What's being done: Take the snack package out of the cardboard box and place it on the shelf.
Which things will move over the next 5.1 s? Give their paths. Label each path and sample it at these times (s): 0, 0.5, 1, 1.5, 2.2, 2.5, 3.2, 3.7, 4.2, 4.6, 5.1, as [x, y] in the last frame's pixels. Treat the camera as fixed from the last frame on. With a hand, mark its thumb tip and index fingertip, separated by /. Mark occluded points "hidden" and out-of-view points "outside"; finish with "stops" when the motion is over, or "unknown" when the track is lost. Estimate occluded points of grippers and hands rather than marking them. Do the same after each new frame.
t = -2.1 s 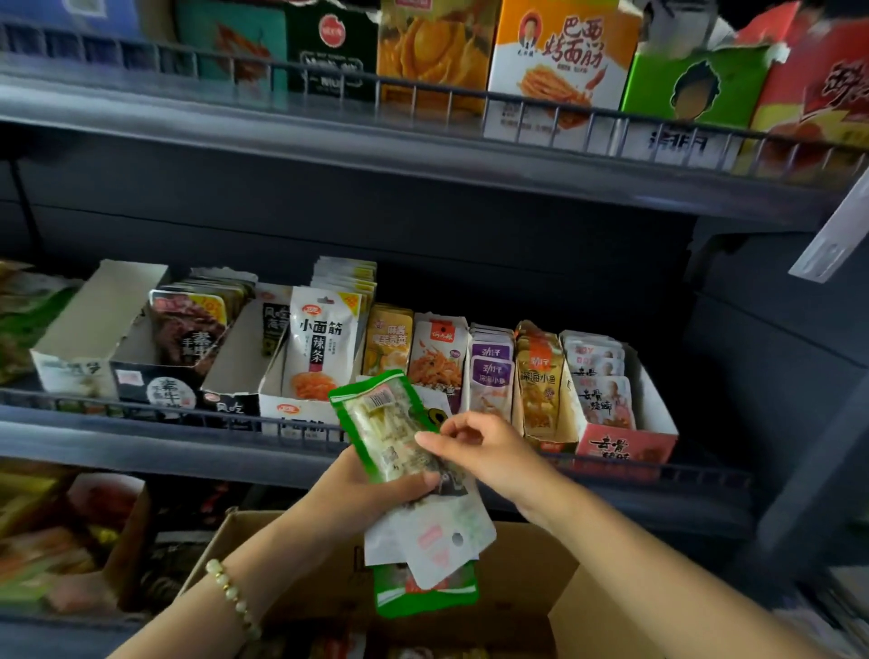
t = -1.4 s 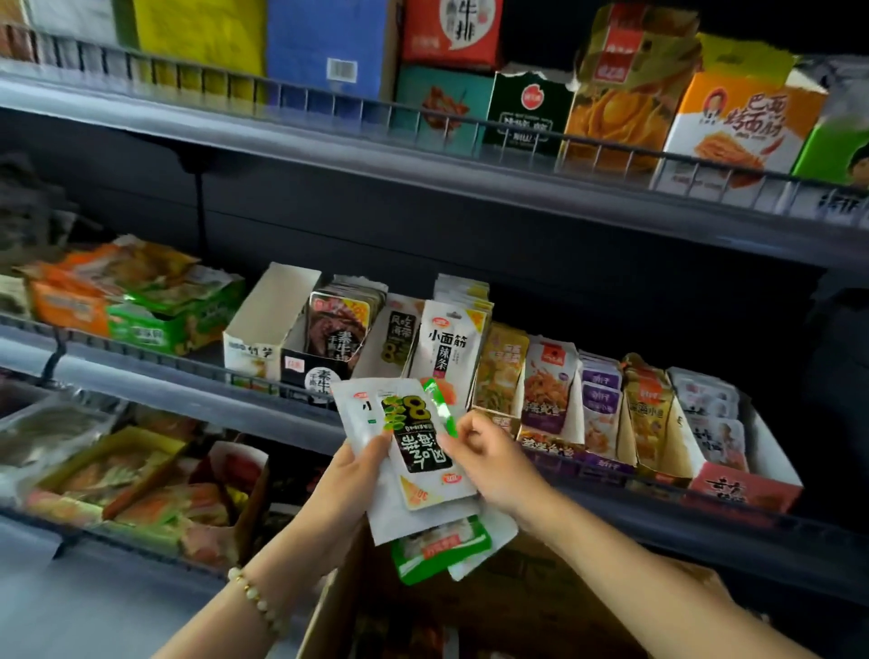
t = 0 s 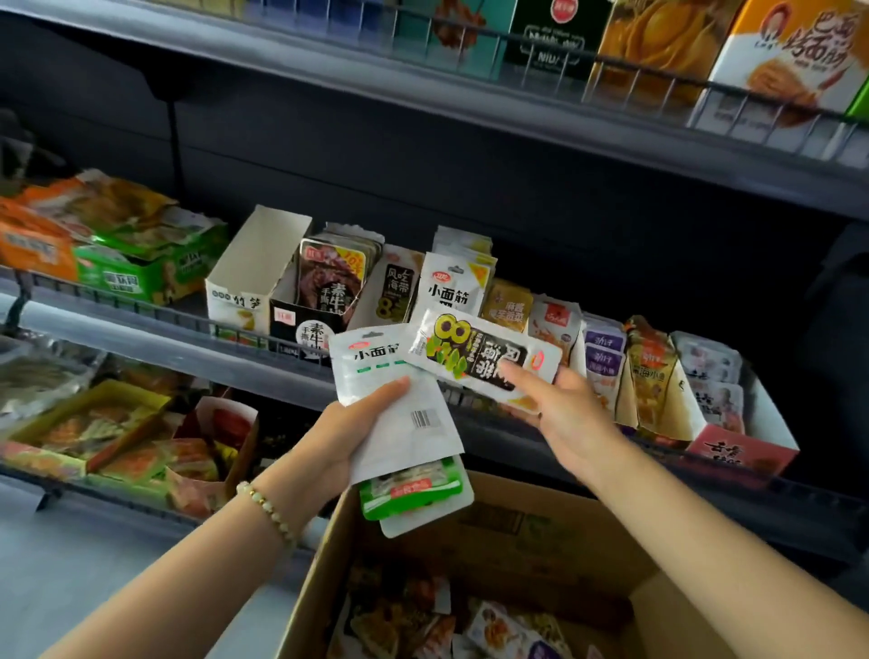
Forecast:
white and black kelp snack packet: [481, 356] [410, 253] [390, 286] stops
white spicy gluten strip packet: [394, 404] [296, 290] [300, 305] [314, 320] [389, 347] [456, 333] [446, 404] [481, 271] [450, 310] [440, 320] [440, 320]
green-edged bamboo shoot packet: [407, 478] [309, 334] [271, 351] [281, 371] [363, 416] [356, 392] [390, 429] [358, 371] [357, 373] [356, 326] [298, 226]
green-edged bamboo shoot packet: [428, 508] [334, 353] [308, 370] [329, 383] [311, 356] [295, 347] [356, 380] [302, 331] [309, 328] [291, 364] [199, 307]
left hand: [412, 386]/[411, 388] [286, 272]/[290, 266] [281, 281]/[292, 286] [297, 297]/[307, 301] [361, 353]/[396, 366] [352, 371]/[372, 366] [424, 400]/[428, 407] [358, 353]/[365, 349] [364, 351]/[364, 351] [327, 357]/[335, 345] [202, 279]/[217, 292]
right hand: [497, 369]/[501, 359] [419, 236]/[430, 235] [390, 270]/[391, 253] [362, 242]/[372, 245] [385, 349]/[394, 331] [451, 343]/[466, 310] [453, 402]/[451, 387] [476, 282]/[489, 268] [458, 267]/[476, 243] [382, 277]/[394, 269] [320, 189]/[318, 173]

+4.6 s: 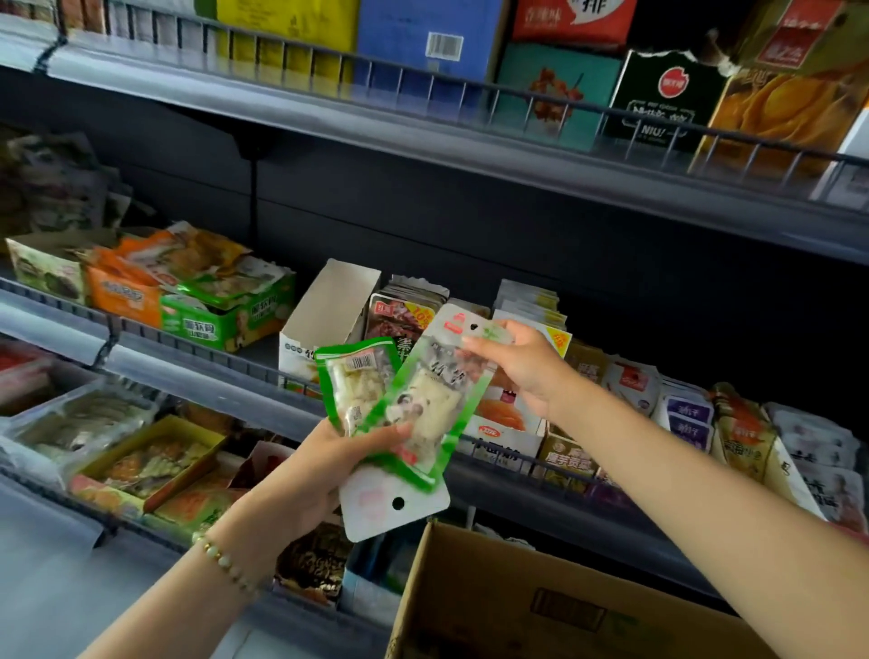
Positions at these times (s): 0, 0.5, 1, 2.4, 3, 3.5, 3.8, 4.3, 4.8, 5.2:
green-edged bamboo shoot packet: [434, 394] [378, 287] [352, 271] [323, 275] [323, 275] hidden hidden hidden hidden hidden
green-edged bamboo shoot packet: [373, 438] [282, 368] [273, 340] [296, 327] [366, 258] [339, 311] [342, 314] [345, 311] [348, 296] [348, 296]
left hand: [413, 433]/[416, 417] [284, 339]/[296, 351] [259, 303]/[280, 328] [283, 277]/[299, 303] [306, 324]/[290, 299] [307, 327]/[300, 294] [310, 327]/[301, 298] [308, 330]/[298, 298] [345, 354]/[325, 321] [513, 606]/[490, 527]
right hand: [461, 342]/[470, 332] [404, 253]/[403, 237] [361, 226]/[359, 224] [291, 315]/[288, 296] [380, 233]/[386, 232] [336, 286]/[335, 278] [351, 270]/[344, 266] [356, 268]/[348, 252] [449, 370]/[436, 329] outside/[587, 606]

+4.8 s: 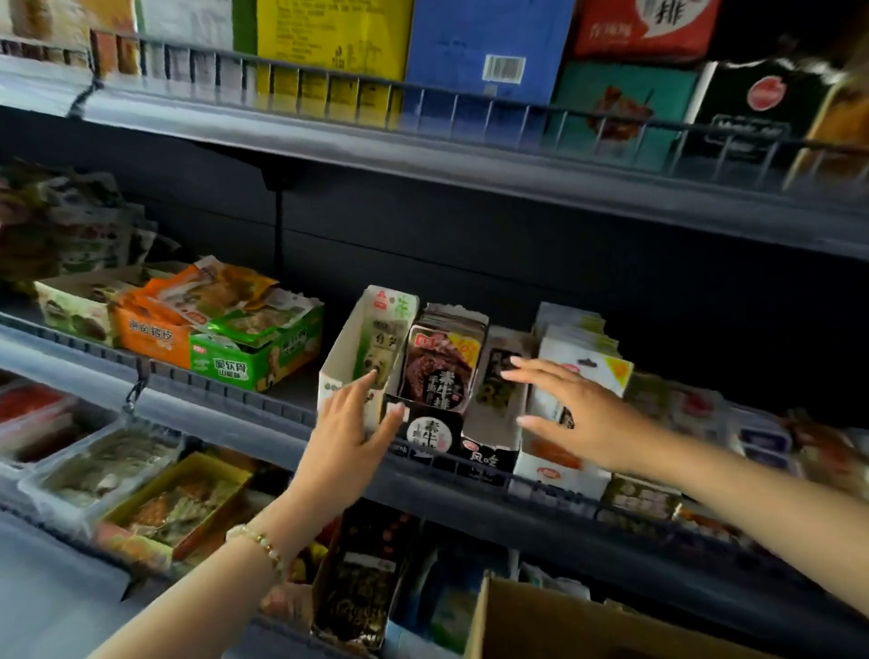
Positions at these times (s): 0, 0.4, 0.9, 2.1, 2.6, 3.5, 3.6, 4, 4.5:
left hand: [401, 403]/[375, 365] outside/[574, 601] outside outside outside outside outside outside outside
right hand: [516, 418]/[497, 371] outside outside outside outside outside outside outside outside

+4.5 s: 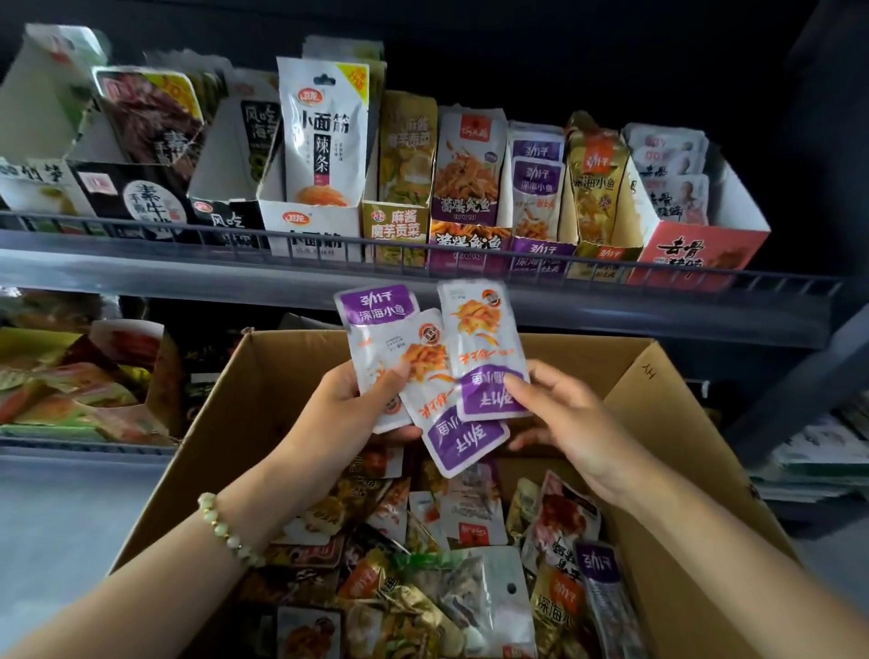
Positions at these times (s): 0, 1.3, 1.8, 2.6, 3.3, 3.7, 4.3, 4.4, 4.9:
bunch of purple and white fish snack packets: [437, 367] [472, 456] [475, 448] [497, 412] [594, 151] [543, 200] [541, 202] [541, 191] [536, 190]
left hand: [408, 362]/[425, 365] [461, 498]/[475, 447] [485, 486]/[484, 432] [484, 468]/[492, 445] [531, 227]/[535, 192] [526, 230]/[524, 230] stops
right hand: [500, 383]/[486, 372] [482, 439]/[477, 376] [469, 428]/[489, 354] [519, 416]/[501, 363] [596, 146]/[617, 113] [530, 206]/[534, 166] [532, 212]/[520, 140] [534, 189]/[521, 125] [522, 188]/[519, 110]

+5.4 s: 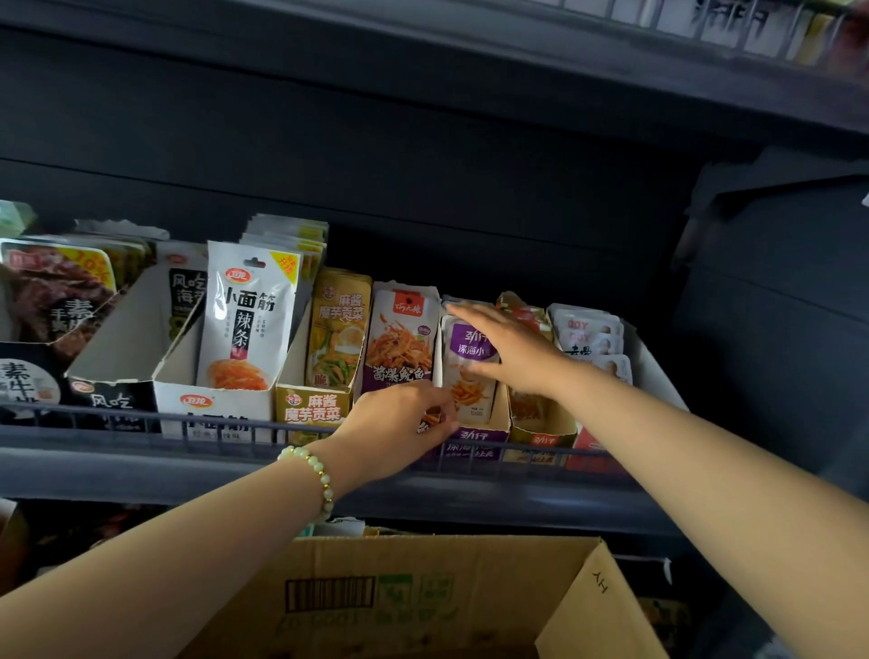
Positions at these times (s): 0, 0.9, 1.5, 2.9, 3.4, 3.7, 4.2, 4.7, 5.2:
purple and white squid snack packet: outside outside outside outside outside [353, 650] [464, 336] [402, 353] [404, 348]
yellow konjac snack packet: hidden hidden outside outside outside outside [236, 438] [253, 353] [263, 373]
left hand: [461, 416]/[453, 413] outside outside [286, 601]/[370, 626] [298, 632]/[325, 620] [295, 620]/[327, 603] [238, 374]/[269, 386] [258, 302]/[271, 323] [266, 323]/[287, 335]
right hand: [464, 366]/[449, 298] outside outside outside/[310, 648] outside outside/[395, 626] [501, 323]/[494, 318] [407, 320]/[401, 318] [401, 321]/[392, 289]

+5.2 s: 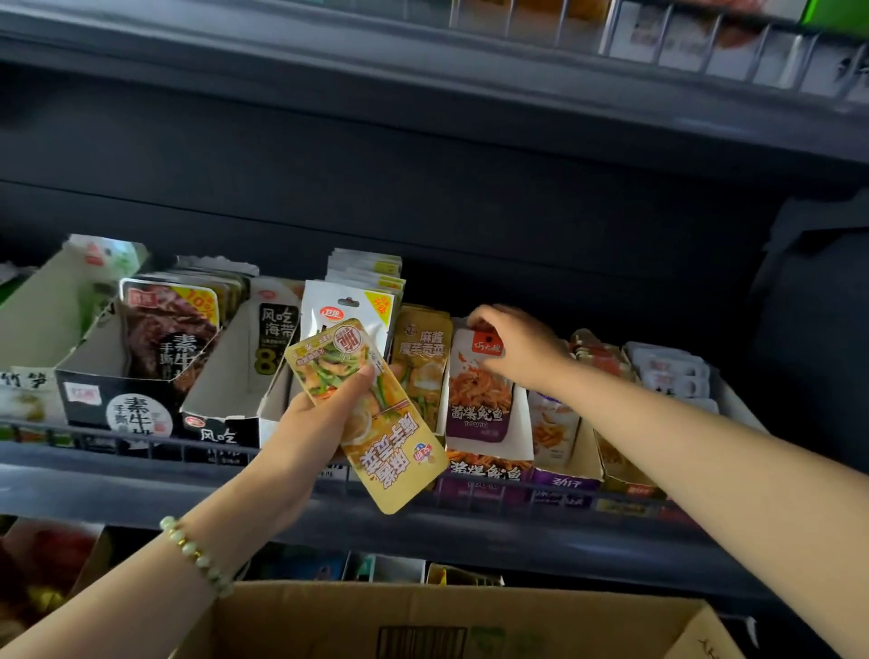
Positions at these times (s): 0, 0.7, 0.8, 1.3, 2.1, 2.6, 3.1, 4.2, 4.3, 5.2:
yellow konjac snack packet: [367, 414] [427, 386] [440, 387] [456, 320] [416, 370] stops
left hand: [375, 366]/[389, 377] [358, 357]/[390, 373] [365, 368]/[406, 381] [409, 405]/[402, 386] [402, 426]/[390, 431] outside/[291, 525] outside outside outside outside
right hand: [480, 358]/[470, 325] [486, 403]/[468, 389] [501, 394]/[477, 379] [469, 293]/[477, 293] [422, 352]/[419, 307] [475, 617]/[455, 528] outside outside outside outside/[539, 635]

